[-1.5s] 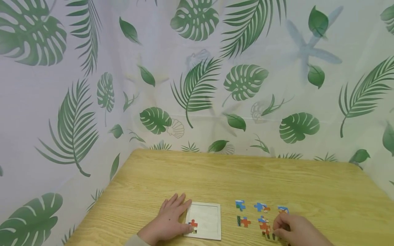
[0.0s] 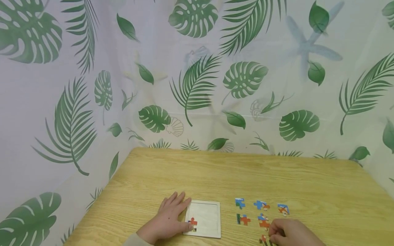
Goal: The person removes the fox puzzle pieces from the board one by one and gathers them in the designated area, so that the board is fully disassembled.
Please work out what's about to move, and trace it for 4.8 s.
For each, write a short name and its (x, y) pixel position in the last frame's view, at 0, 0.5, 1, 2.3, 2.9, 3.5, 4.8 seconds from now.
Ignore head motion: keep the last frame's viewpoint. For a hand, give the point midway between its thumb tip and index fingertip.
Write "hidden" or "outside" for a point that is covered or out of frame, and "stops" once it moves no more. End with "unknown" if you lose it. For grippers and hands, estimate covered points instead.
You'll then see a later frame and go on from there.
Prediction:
right hand: (269, 227) (269, 228) (268, 226) (223, 212) (206, 213) (202, 216) (202, 217)

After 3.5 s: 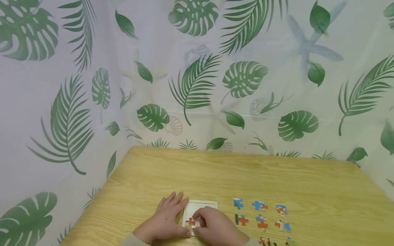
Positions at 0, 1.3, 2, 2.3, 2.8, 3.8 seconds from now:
red and green jigsaw corner piece: (190, 225) (191, 224) (189, 224) (190, 224) (201, 224) (232, 231)
right hand: (200, 216) (200, 217) (199, 214) (199, 213) (208, 211) (235, 217)

